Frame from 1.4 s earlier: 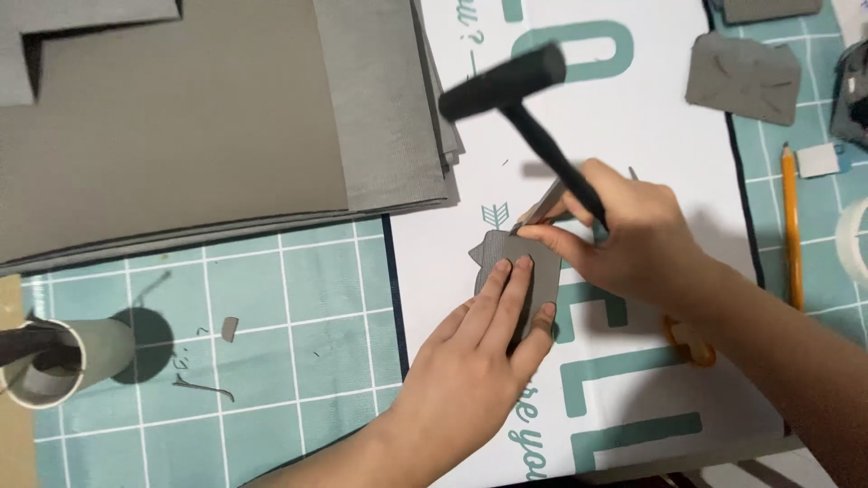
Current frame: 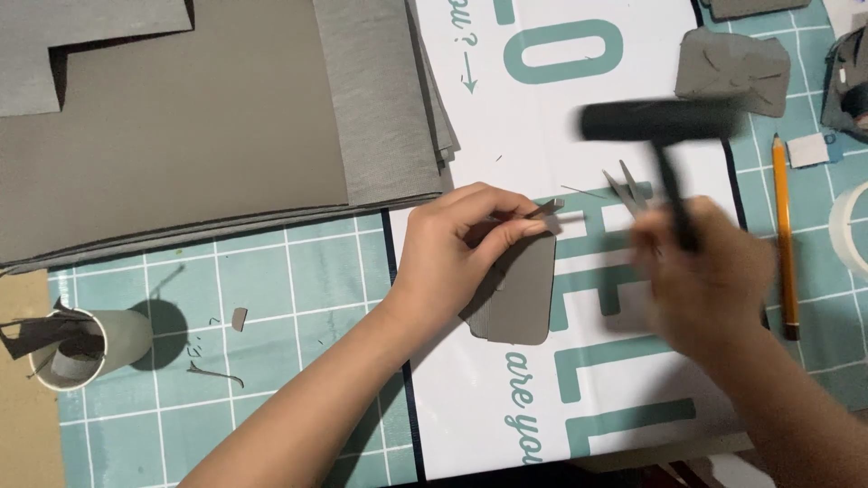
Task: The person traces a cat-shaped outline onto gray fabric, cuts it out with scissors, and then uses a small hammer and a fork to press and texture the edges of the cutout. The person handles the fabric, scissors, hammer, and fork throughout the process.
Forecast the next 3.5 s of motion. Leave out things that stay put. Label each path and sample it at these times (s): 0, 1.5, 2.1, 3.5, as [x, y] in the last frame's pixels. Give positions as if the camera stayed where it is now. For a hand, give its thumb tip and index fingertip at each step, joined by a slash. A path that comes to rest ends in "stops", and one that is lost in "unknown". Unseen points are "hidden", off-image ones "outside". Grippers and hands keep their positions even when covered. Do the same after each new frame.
small black hammer: [665, 156] [617, 227] [625, 224] [753, 215]
right hand: [644, 255]/[635, 247] [715, 321]/[703, 259] [747, 329]/[703, 276] [752, 291]/[715, 253]

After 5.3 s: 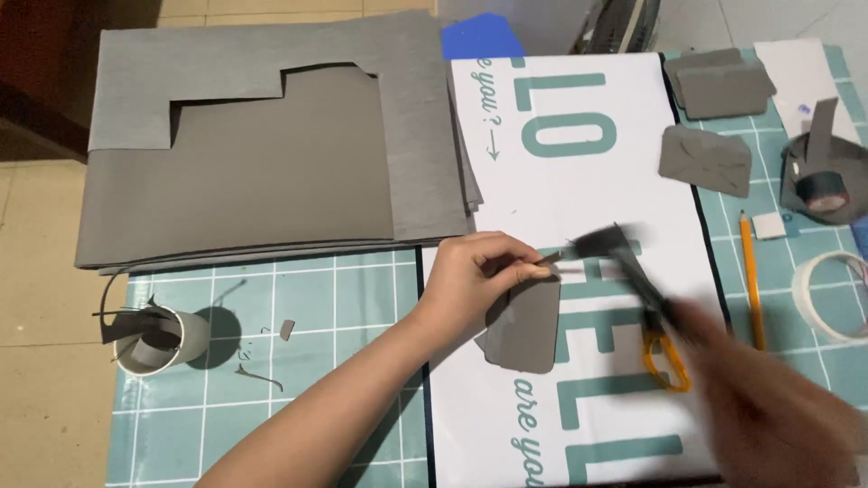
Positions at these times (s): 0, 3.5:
right hand: [705, 357]/[711, 313] [728, 382]/[706, 326]

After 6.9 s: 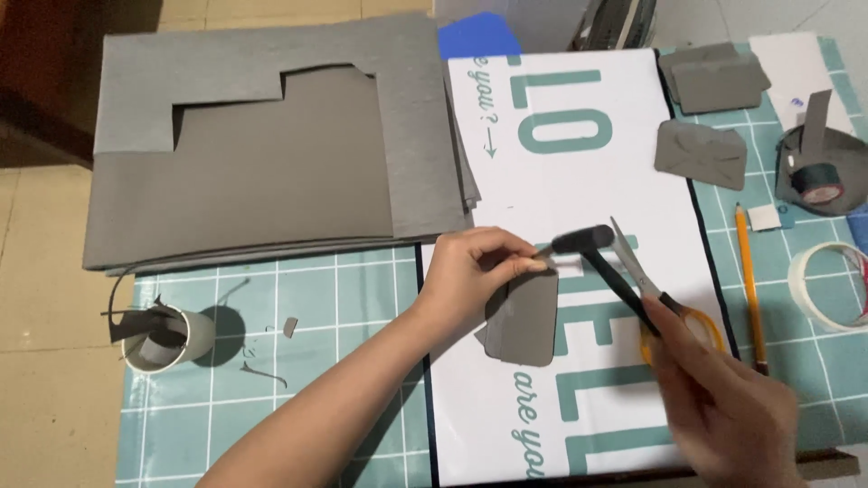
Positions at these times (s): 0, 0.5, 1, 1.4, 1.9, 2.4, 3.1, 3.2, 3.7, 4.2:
small black hammer: [610, 275] [693, 260] [685, 246] [670, 257] stops
metal fork-shaped pricking tool: [542, 253] [544, 257] [541, 260] [550, 266] [554, 266] [556, 263] [546, 227] [547, 226] [542, 224] [623, 274]
left hand: [540, 265]/[536, 262] [541, 269]/[537, 266] [541, 275]/[536, 264] [546, 281]/[543, 267] [521, 311]/[522, 268] [536, 354]/[542, 313] [531, 334]/[541, 299] [528, 333]/[540, 300] [535, 337]/[542, 303] [532, 330]/[541, 303]
right hand: [661, 346]/[657, 306] [730, 336]/[739, 293] [720, 295]/[709, 300] [646, 287]/[666, 271] [533, 270]/[543, 267] [536, 261]/[541, 264] [531, 215]/[539, 227] [531, 215]/[540, 228] [528, 206]/[534, 221] [632, 230]/[621, 270]

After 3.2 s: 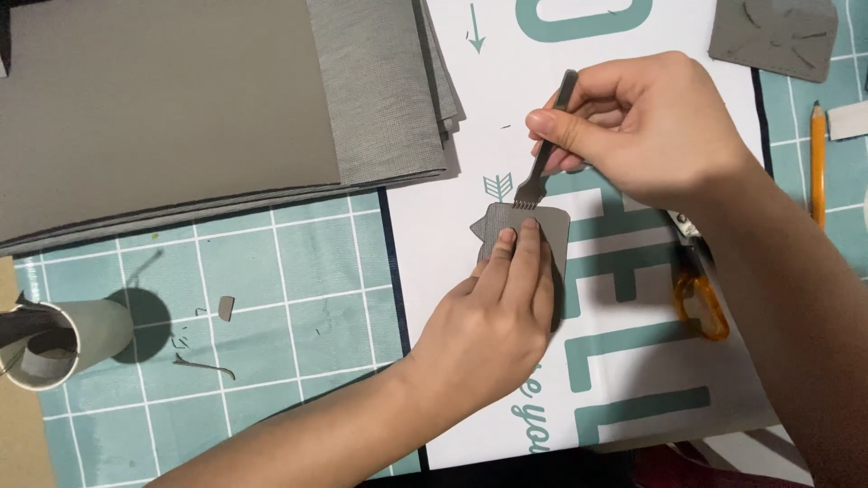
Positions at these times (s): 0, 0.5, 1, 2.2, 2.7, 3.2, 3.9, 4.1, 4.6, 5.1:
metal fork-shaped pricking tool: [549, 138] [543, 136] [655, 201] [551, 244] [556, 240] [720, 140] [572, 138] stops
left hand: [525, 289]/[540, 243] [534, 293]/[542, 245] [529, 284]/[542, 247] [509, 232]/[496, 183] [526, 299]/[543, 250] [541, 306]/[545, 251] [541, 299]/[549, 240] [541, 294]/[548, 240] stops
right hand: [527, 123]/[539, 141] [522, 110]/[532, 131] [674, 136]/[652, 195] [542, 266]/[548, 229] [553, 260]/[543, 225] [740, 70]/[687, 156] [557, 142]/[557, 152] [554, 140]/[555, 149] [550, 148]/[555, 154] [550, 150]/[559, 153]

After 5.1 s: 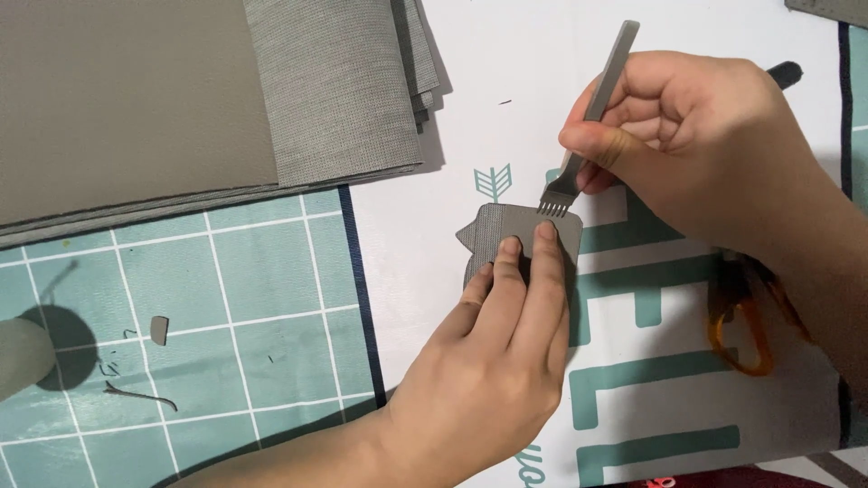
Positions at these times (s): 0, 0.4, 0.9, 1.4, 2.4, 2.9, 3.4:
metal fork-shaped pricking tool: [593, 118] [593, 119] [595, 118] [594, 118] [590, 116] [597, 123] [621, 158]
right hand: [566, 135]/[577, 139] [566, 137]/[576, 138] [569, 136]/[580, 143] [565, 134]/[581, 143] [561, 131]/[574, 144] [556, 143]/[579, 143] [562, 179]/[584, 177]

